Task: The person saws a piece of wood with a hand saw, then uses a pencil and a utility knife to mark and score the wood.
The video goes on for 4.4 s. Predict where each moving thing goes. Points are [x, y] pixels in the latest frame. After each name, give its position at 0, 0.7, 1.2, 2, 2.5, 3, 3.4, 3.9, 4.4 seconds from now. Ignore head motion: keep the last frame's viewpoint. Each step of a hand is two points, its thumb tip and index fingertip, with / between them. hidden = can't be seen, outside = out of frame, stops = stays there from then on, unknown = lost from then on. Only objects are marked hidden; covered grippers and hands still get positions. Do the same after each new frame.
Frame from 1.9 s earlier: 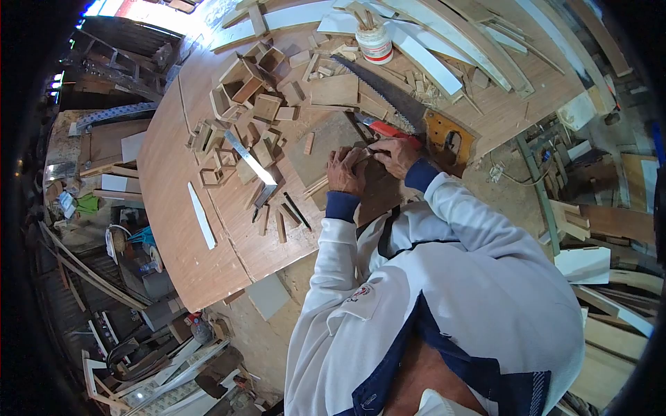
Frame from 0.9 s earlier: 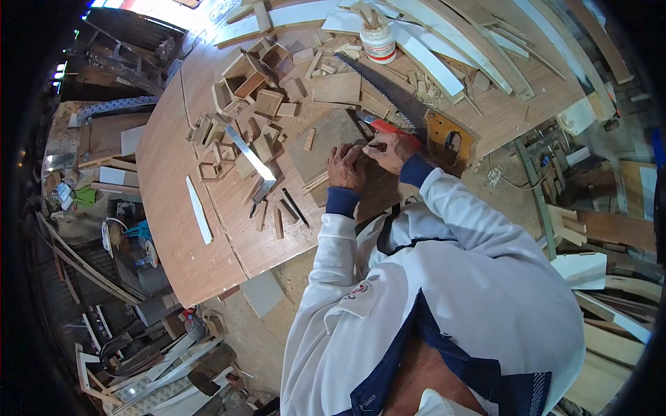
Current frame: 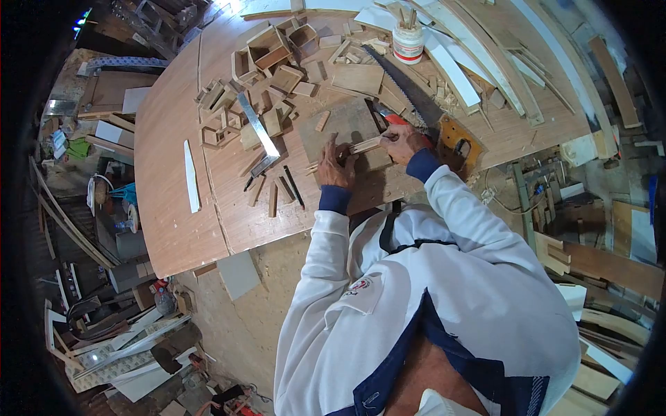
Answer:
black pencil: [293, 186] [293, 186] [293, 186] [284, 173] [318, 119] [325, 131] [323, 125] [327, 133] [364, 118]
thin wooden strips: [357, 149] [341, 155] [313, 168] [343, 154] [342, 154] [337, 158] [336, 158] [335, 158] [341, 154]
left hand: [352, 157]/[336, 133] [376, 167]/[372, 145] [394, 180]/[392, 165] [383, 164]/[370, 143] [386, 172]/[383, 155] [388, 175]/[385, 157] [387, 173]/[383, 158] [388, 178]/[387, 161] [384, 173]/[379, 157]
right hand: [382, 140]/[385, 140] [380, 139]/[385, 138] [314, 162]/[319, 157] [291, 193]/[299, 181] [312, 130]/[324, 125] [329, 145]/[332, 129] [326, 140]/[333, 127] [331, 147]/[337, 134] [352, 119]/[351, 117]

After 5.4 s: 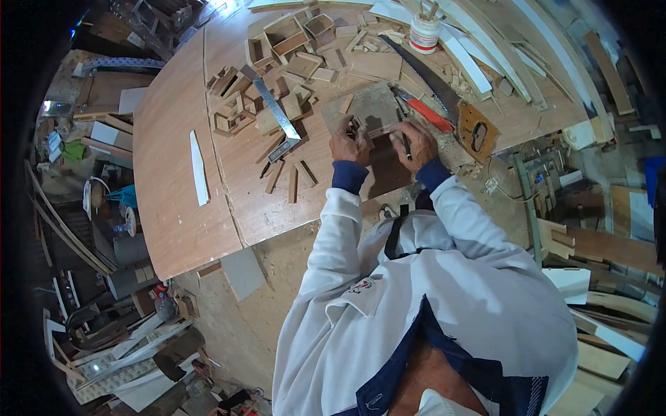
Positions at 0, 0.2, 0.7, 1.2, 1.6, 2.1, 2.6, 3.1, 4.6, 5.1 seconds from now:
black pencil: [406, 146] [406, 140] [407, 134] [406, 134] [407, 134] [407, 136] [407, 138] [416, 134] [399, 139] [406, 128]
small hexagonal wooden frame: [354, 128] [361, 125] [357, 132] [360, 133] [367, 135] [369, 136] [370, 137] [369, 137] [367, 135] [330, 130]
left hand: [363, 128]/[352, 118] [367, 130]/[353, 117] [367, 149]/[364, 119] [367, 151]/[364, 124] [376, 154]/[369, 118] [378, 152]/[368, 117] [380, 152]/[370, 117] [379, 152]/[369, 118] [377, 152]/[369, 119] [350, 142]/[332, 116]
right hand: [396, 139]/[393, 130] [403, 133]/[398, 124] [404, 131]/[399, 123] [403, 129]/[399, 123] [405, 129]/[399, 123] [403, 129]/[399, 123] [405, 129]/[400, 123] [407, 122]/[404, 118] [392, 136]/[392, 137] [401, 130]/[402, 138]

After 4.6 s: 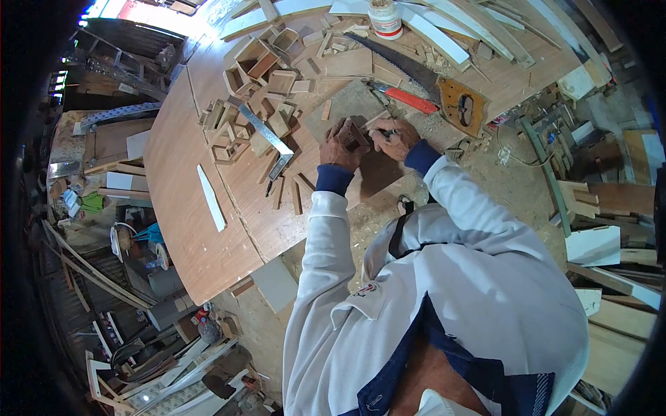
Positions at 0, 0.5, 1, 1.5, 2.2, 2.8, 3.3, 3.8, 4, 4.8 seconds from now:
black pencil: [383, 132] [387, 119] [336, 158] [310, 159] [319, 161] [326, 163] stops
thin wooden strips: [369, 123] [354, 136] [354, 136] [354, 136] [354, 135] [365, 124] stops
small hexagonal wooden frame: [351, 136] [313, 140] hidden hidden hidden hidden hidden hidden hidden hidden
red utility knife: [408, 99] [408, 99] [408, 99] [408, 99] [408, 99] [408, 99] [397, 95] [358, 75] [339, 84] [340, 85]
hand saw with wooden handle: [428, 81] [428, 81] [428, 81] [428, 81] [428, 81] [428, 81] [428, 81] [428, 81] [428, 81] [418, 72]
left hand: [365, 150]/[349, 120] [335, 147]/[311, 127] [314, 170]/[300, 152] [308, 172]/[301, 167] [320, 156]/[308, 146] [358, 135]/[352, 130] stops
right hand: [373, 132]/[373, 133] [379, 124]/[384, 131] [338, 175]/[351, 170] [317, 179]/[321, 169] [389, 123]/[389, 114] [444, 125]/[444, 114] [411, 106]/[410, 94] [375, 82]/[372, 73] [358, 82]/[356, 78] [424, 90]/[423, 83]

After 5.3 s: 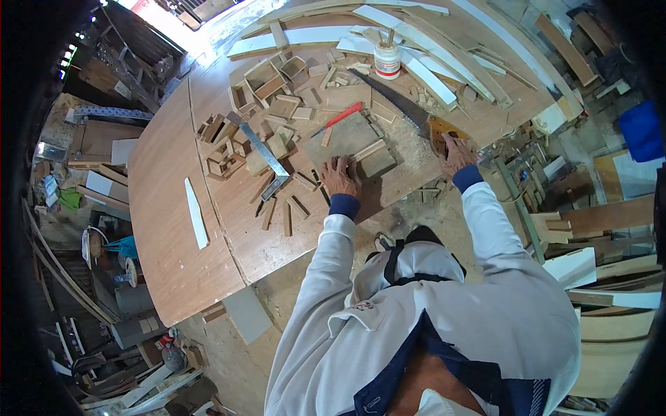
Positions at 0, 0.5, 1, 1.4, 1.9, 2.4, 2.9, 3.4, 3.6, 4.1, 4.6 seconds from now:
thin wooden strips: [364, 153] [362, 153] [361, 153] [364, 152] [371, 141] stops
hand saw with wooden handle: [418, 115] [415, 115] [407, 118] [411, 126] [408, 172] [407, 173] [408, 173] [413, 180] [413, 182] stops
left hand: [352, 163]/[346, 158] [352, 162]/[346, 158] [352, 165]/[344, 159] [353, 164]/[348, 156] [374, 162]/[365, 140] [371, 159]/[363, 137] [372, 144]/[362, 134] stops
right hand: [446, 156]/[448, 136] [453, 145]/[474, 141] [436, 152]/[444, 144] [436, 165]/[443, 153] [440, 221]/[447, 204] [440, 221]/[446, 203] [440, 221]/[447, 204] [447, 233]/[453, 214] [447, 235]/[453, 217] [449, 244]/[455, 226] [446, 240]/[451, 221]

